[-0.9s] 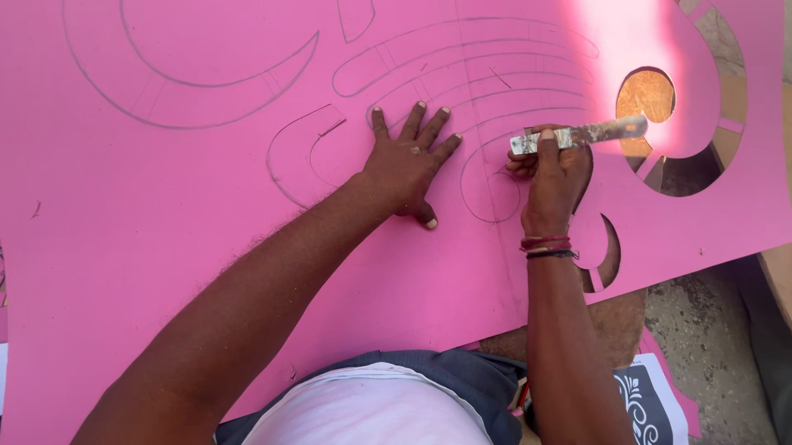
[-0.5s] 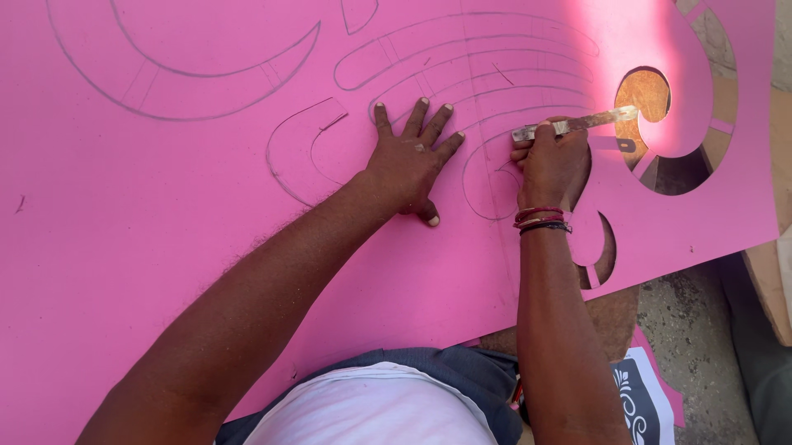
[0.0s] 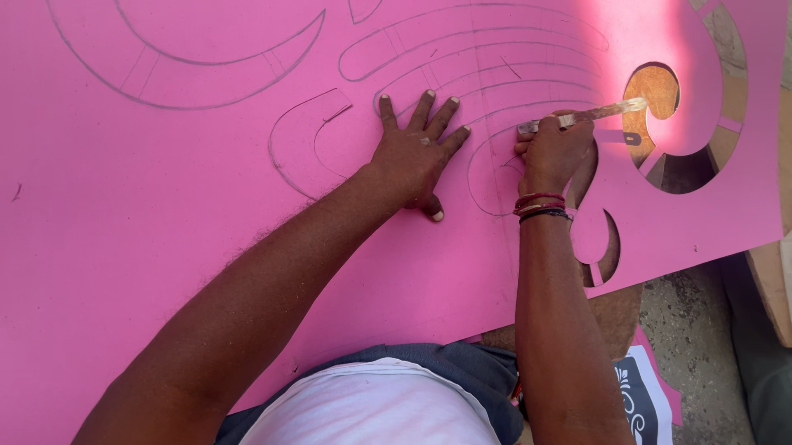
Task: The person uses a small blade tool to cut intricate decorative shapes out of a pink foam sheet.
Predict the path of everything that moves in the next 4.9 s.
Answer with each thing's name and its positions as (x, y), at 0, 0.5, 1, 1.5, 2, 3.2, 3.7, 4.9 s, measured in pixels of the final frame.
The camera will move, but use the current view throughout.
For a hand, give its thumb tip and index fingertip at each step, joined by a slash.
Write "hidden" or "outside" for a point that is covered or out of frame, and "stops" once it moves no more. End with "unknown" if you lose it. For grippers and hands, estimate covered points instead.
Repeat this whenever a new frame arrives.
small metal blade tool: (582, 116) (585, 116) (565, 123) (555, 126) (551, 128) (518, 143) (503, 158) (492, 200)
left hand: (435, 225)/(466, 128) (439, 228)/(469, 130) (437, 230)/(468, 133) (437, 233)/(467, 135) (437, 234)/(467, 138) (437, 236)/(466, 140) (433, 239)/(462, 144) (430, 247)/(457, 153)
right hand: (550, 120)/(559, 117) (552, 118)/(558, 118) (533, 130)/(536, 127) (521, 133)/(526, 131) (516, 136)/(520, 134) (490, 157)/(488, 157) (478, 177)/(479, 179) (485, 215)/(498, 225)

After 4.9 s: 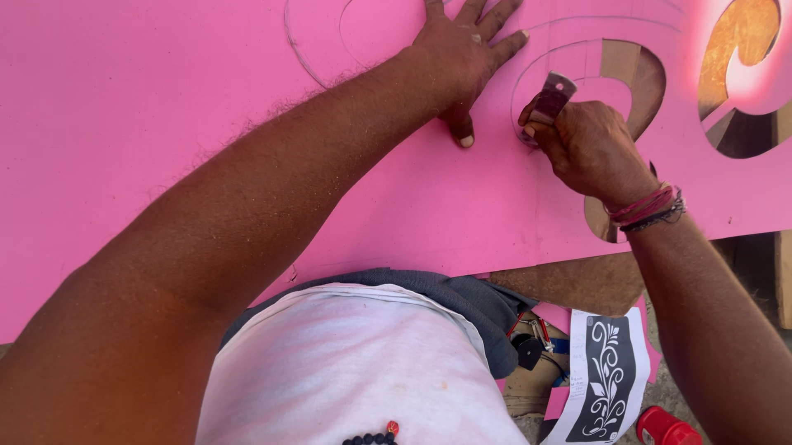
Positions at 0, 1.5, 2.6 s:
small metal blade tool: (547, 106) (558, 136) (686, 177)
left hand: (456, 152)/(518, 33) (456, 153)/(516, 34) (505, 126)/(533, 3)
right hand: (532, 124)/(543, 139) (551, 151)/(542, 144) (664, 152)/(655, 127)

